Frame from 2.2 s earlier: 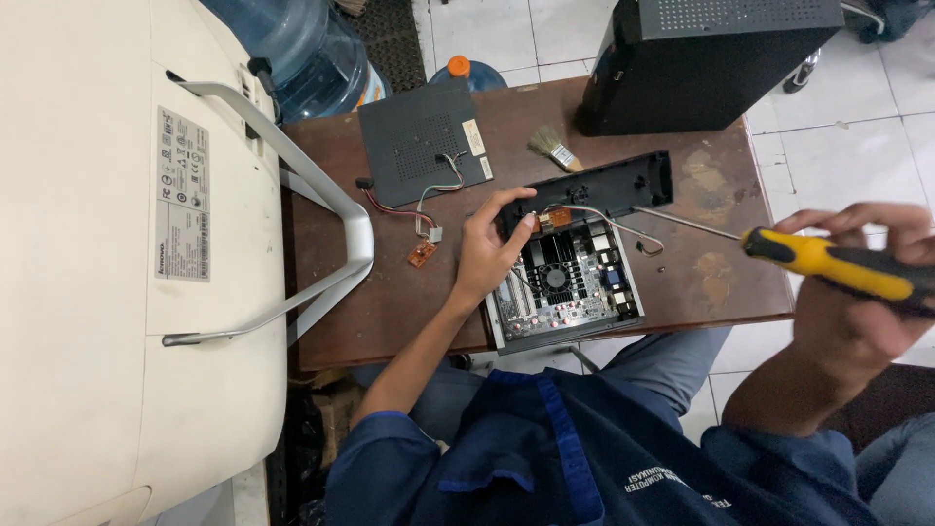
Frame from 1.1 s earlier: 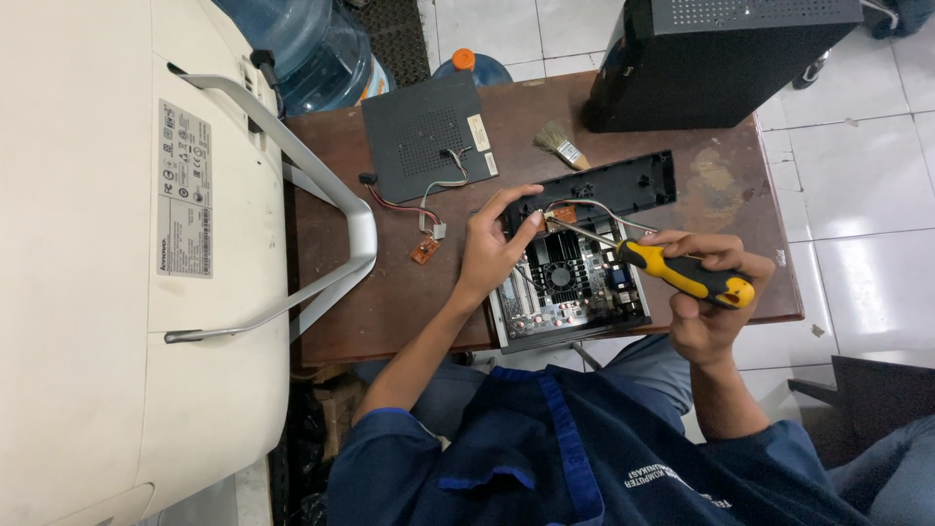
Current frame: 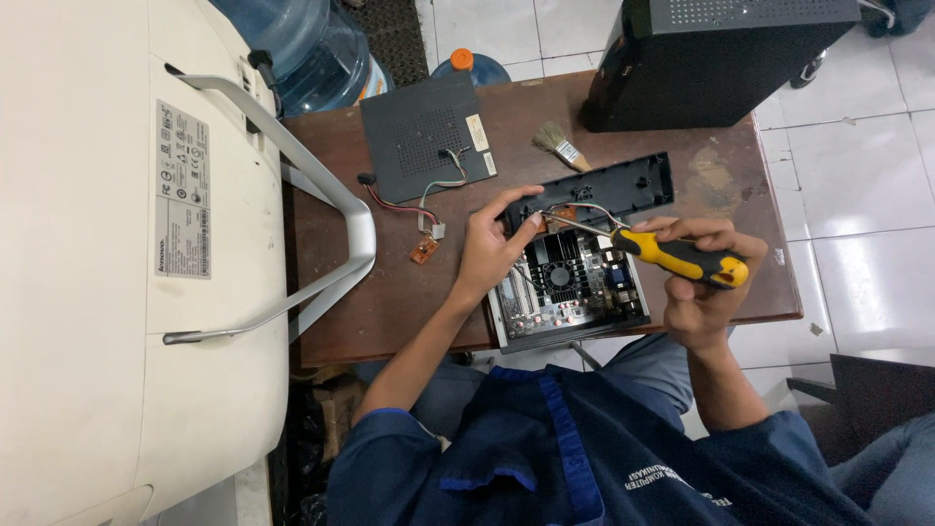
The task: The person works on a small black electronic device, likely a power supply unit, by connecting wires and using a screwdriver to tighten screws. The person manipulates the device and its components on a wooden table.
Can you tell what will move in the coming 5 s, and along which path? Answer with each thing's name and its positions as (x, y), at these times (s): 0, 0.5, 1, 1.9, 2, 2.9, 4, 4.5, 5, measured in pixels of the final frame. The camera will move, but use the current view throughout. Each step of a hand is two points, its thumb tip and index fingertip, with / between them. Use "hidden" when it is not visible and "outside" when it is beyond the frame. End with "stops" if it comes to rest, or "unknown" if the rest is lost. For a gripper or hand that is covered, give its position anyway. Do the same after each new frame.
yellow and black screwdriver: (643, 245) (640, 241) (621, 237) (548, 159) (541, 158) (579, 159) (559, 149) (648, 134) (837, 159)
black plastic front panel: (587, 193) (588, 195) (588, 197) (566, 191) (565, 192) (561, 184) (551, 178) (569, 169) (546, 147)
small orange USB board with grey cable: (560, 218) (558, 219) (560, 219) (548, 215) (550, 215) (547, 209) (540, 200) (543, 204) (522, 184)
left hand: (537, 215)/(539, 187) (539, 218)/(541, 187) (536, 220)/(543, 189) (530, 217)/(527, 187) (529, 217)/(527, 187) (530, 212)/(524, 184) (521, 203)/(515, 182) (522, 208)/(517, 185) (502, 190)/(495, 172)
right hand: (670, 288)/(701, 245) (671, 283)/(700, 236) (627, 272)/(673, 239) (549, 173)/(522, 135) (549, 161)/(514, 123) (608, 168)/(575, 143) (587, 144)/(550, 89) (742, 112)/(729, 77) outside

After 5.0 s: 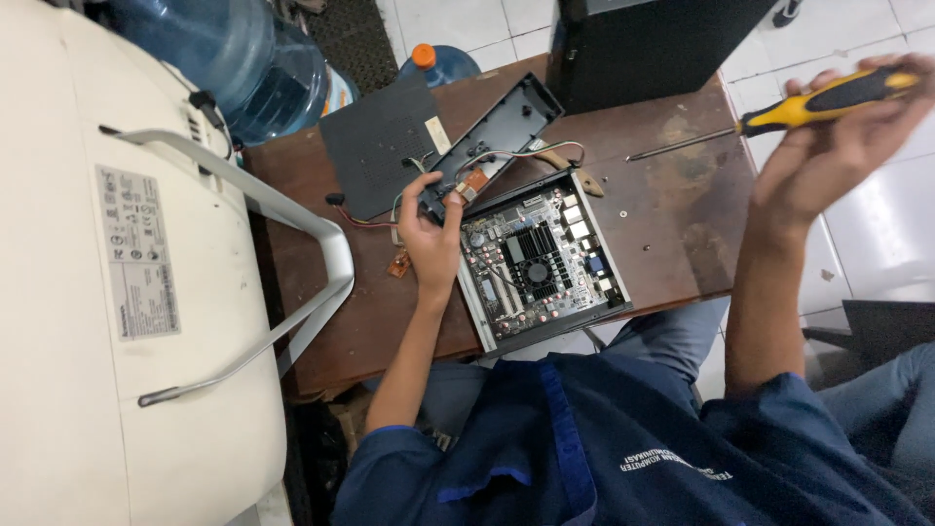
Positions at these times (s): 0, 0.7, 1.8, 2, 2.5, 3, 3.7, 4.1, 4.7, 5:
yellow and black screwdriver: (789, 114) (764, 176) (735, 195) (725, 189) (596, 164) (597, 165) (604, 172) (572, 173) (546, 176) (576, 206)
black plastic front panel: (489, 143) (494, 142) (516, 168) (510, 167) (513, 172) (517, 172) (528, 174) (539, 176) (539, 184) (549, 192)
small orange USB board with grey cable: (472, 184) (476, 181) (494, 195) (494, 196) (495, 200) (500, 201) (508, 208) (511, 220) hidden hidden
left hand: (452, 194)/(442, 176) (455, 191)/(445, 174) (475, 201)/(474, 179) (476, 201)/(477, 176) (485, 207)/(489, 184) (489, 208)/(491, 201) (502, 216)/(500, 191) (513, 226)/(511, 198) (513, 231)/(516, 208) (512, 237)/(518, 220)
right hand: (889, 91)/(911, 58) (841, 168)/(857, 151) (807, 191)/(827, 175) (806, 188)/(835, 171) (668, 155)/(678, 124) (671, 153)/(682, 124) (676, 166)/(689, 142) (632, 160)/(624, 136) (599, 156)/(579, 129) (638, 203)/(631, 195)

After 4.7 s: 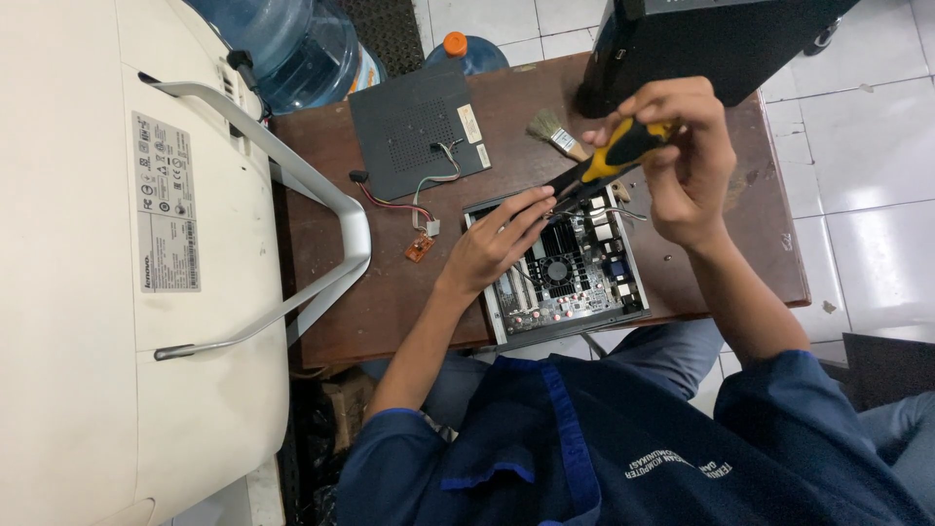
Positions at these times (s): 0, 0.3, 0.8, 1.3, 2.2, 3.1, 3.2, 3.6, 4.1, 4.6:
yellow and black screwdriver: (602, 165) (629, 200) (639, 224) (643, 222) (645, 195) (646, 195) (642, 201) (650, 209) (707, 213) (657, 203)
black plastic front panel: (576, 178) (586, 187) (603, 198) (601, 196) (594, 197) (595, 196) (594, 195) (595, 193) (587, 185) (568, 191)
left hand: (542, 224)/(550, 200) (540, 230)/(552, 213) (544, 236)/(548, 226) (546, 235)/(550, 225) (554, 240)/(549, 215) (550, 232)/(551, 211) (550, 233)/(552, 212) (550, 231)/(552, 210) (539, 220)/(533, 183) (522, 206)/(521, 193)
right hand: (662, 150)/(644, 120) (695, 202)/(690, 193) (711, 240)/(717, 238) (722, 227)/(730, 235) (724, 200)/(727, 182) (726, 201)/(733, 184) (722, 210)/(726, 192) (734, 218)/(739, 209) (746, 290)/(837, 228) (731, 212)/(762, 189)

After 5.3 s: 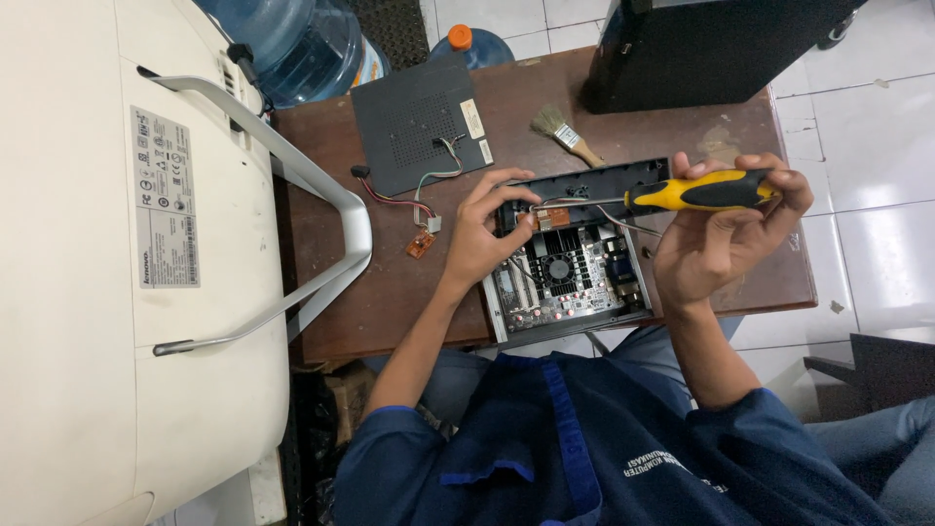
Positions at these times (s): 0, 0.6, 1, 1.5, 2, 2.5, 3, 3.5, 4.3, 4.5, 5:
yellow and black screwdriver: (660, 196) (668, 196) (702, 197) (712, 229) (768, 266) (696, 175) (698, 198) (698, 203) (700, 237) (694, 241) (701, 251)
black plastic front panel: (584, 193) (581, 189) (581, 200) (578, 183) (596, 175) (587, 176) (583, 181) (587, 187) (589, 205) stops
small orange USB board with grey cable: (552, 218) (554, 214) (550, 220) (540, 209) (548, 210) (542, 210) (544, 203) (548, 208) (553, 217) (548, 216) (530, 212)
left hand: (533, 214)/(538, 202) (539, 211)/(541, 203) (537, 208)/(541, 202) (507, 196)/(529, 179) (513, 214)/(533, 184) (511, 210)/(527, 193) (522, 198)/(529, 185) (528, 204)/(538, 201) (540, 215)/(545, 208) (538, 208)/(541, 206) (526, 205)/(527, 206)
right hand: (730, 201)/(772, 182) (740, 203)/(779, 182) (786, 199)/(834, 177) (803, 239)/(839, 218) (836, 264)/(842, 239) (645, 182)/(667, 124) (651, 180)/(665, 127) (656, 181)/(663, 144) (655, 215)/(668, 183) (653, 220)/(664, 190) (659, 224)/(673, 196)

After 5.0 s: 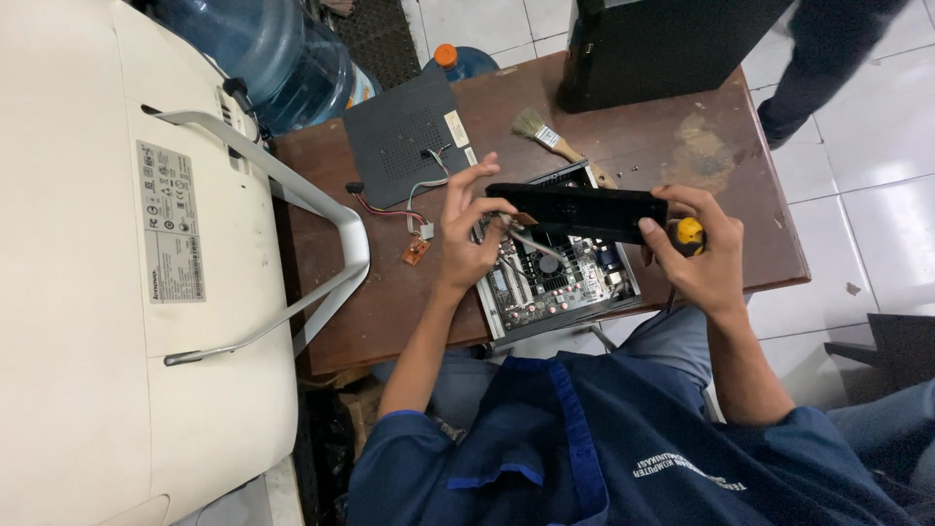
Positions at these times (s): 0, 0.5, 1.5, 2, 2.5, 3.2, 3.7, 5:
yellow and black screwdriver: (687, 243) (699, 236) (695, 261) (763, 285) (759, 287) (754, 267) (711, 247) (716, 239)
black plastic front panel: (577, 210) (590, 208) (584, 219) (662, 200) (683, 206) (664, 207) (612, 213) (615, 216)
small orange USB board with grey cable: (517, 218) (467, 203) (490, 225) (562, 171) (602, 161) (551, 186) (533, 207) (571, 229)
left hand: (512, 212)/(514, 213) (445, 182)/(450, 158) (518, 218)/(520, 226) (596, 169)/(593, 180) (610, 179)/(612, 168) (555, 196)/(548, 198) (528, 205)/(539, 202) (554, 230)/(565, 226)
right hand: (644, 219)/(654, 191) (655, 209)/(670, 173) (653, 238)/(672, 220) (727, 246)/(756, 242) (738, 252)/(745, 251) (729, 225)/(754, 205) (676, 218)/(687, 183) (677, 217)/(685, 184)

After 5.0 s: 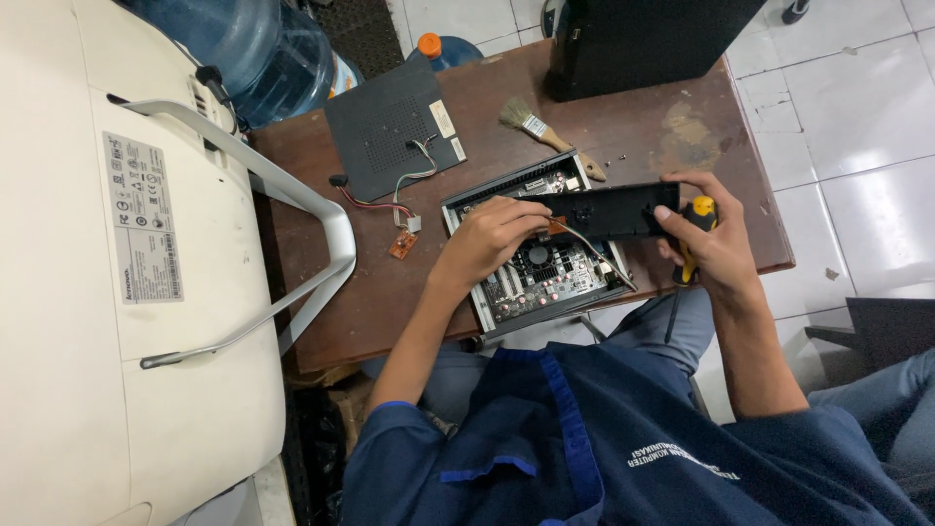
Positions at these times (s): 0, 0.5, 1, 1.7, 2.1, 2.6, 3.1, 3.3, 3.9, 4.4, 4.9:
yellow and black screwdriver: (694, 234) (690, 233) (688, 231) (690, 232) (692, 234) (691, 240) (661, 249) stops
black plastic front panel: (596, 212) (592, 216) (592, 214) (591, 215) (601, 202) (595, 203) (576, 200) (572, 200) (566, 207) (572, 212) (571, 228)
small orange USB board with grey cable: (552, 225) (551, 232) (552, 230) (556, 233) (547, 215) (547, 214) (530, 199) (524, 203) (527, 220) (534, 225) (536, 251)
left hand: (536, 226)/(547, 222) (536, 226)/(553, 214) (537, 222)/(552, 214) (546, 231)/(556, 223) (536, 213)/(532, 195) (530, 204)/(520, 199) (509, 189)/(497, 183) (497, 191)/(482, 181) (515, 204)/(487, 175) (516, 206)/(536, 197) (536, 237)/(534, 233)
right hand: (656, 212)/(664, 179) (652, 209)/(658, 178) (650, 208)/(655, 178) (652, 208)/(657, 179) (667, 204)/(676, 175) (664, 207)/(675, 178) (640, 221)/(656, 190) (636, 221)/(653, 189) (631, 224)/(645, 190) (639, 224)/(651, 193) (627, 232)/(636, 198)

